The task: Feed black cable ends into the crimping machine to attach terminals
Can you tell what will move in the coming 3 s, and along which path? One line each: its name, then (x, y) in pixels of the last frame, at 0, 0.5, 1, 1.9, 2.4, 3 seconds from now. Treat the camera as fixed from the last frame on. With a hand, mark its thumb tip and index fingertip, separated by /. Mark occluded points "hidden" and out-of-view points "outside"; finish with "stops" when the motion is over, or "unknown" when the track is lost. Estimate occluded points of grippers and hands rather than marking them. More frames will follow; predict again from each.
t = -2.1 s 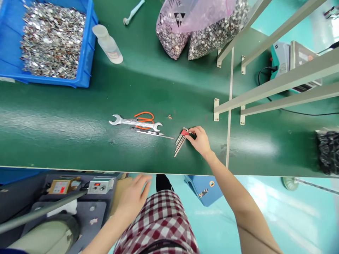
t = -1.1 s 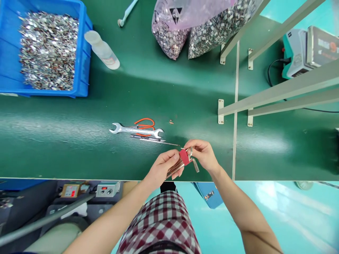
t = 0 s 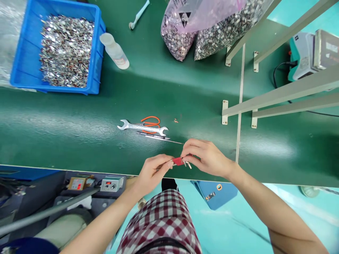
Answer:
hex key set in red holder: (178, 162) (175, 157) (173, 157) (172, 152) (172, 153) hidden
single thin silver hex key: hidden hidden hidden (196, 130) (154, 177) outside
left hand: (171, 162)/(175, 165) (169, 158)/(174, 163) (170, 162)/(172, 161) (169, 153)/(172, 159) (141, 183)/(147, 173) outside
right hand: (185, 156)/(183, 159) (183, 151)/(180, 153) (181, 152)/(179, 155) (207, 134)/(206, 135) (165, 182)/(169, 184) outside

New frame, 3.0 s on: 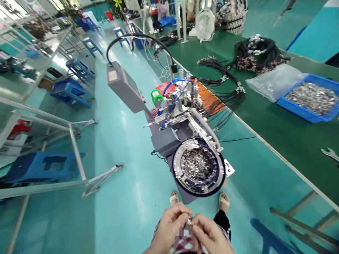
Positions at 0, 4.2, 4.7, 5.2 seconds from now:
single thin silver hex key: (190, 221) hidden hidden (192, 115)
left hand: (191, 214)/(194, 217) (156, 140)/(149, 146) (183, 125)/(186, 126) (187, 126)/(190, 124)
right hand: (194, 224)/(196, 235) (186, 119)/(187, 118) (183, 123)/(180, 123) (193, 116)/(191, 114)

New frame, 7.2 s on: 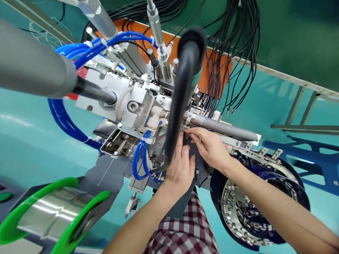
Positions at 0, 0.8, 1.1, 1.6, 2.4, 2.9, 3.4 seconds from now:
left hand: (192, 155)/(192, 149) (192, 148)/(190, 140) (193, 150)/(191, 139) (194, 151)/(192, 138) (192, 151)/(191, 141) (194, 151)/(192, 144) (196, 160)/(195, 152)
right hand: (193, 135)/(186, 133) (196, 134)/(189, 132) (199, 135)/(193, 132) (192, 132)/(184, 131) (193, 133)/(186, 132) (200, 134)/(193, 132) (203, 137)/(197, 136)

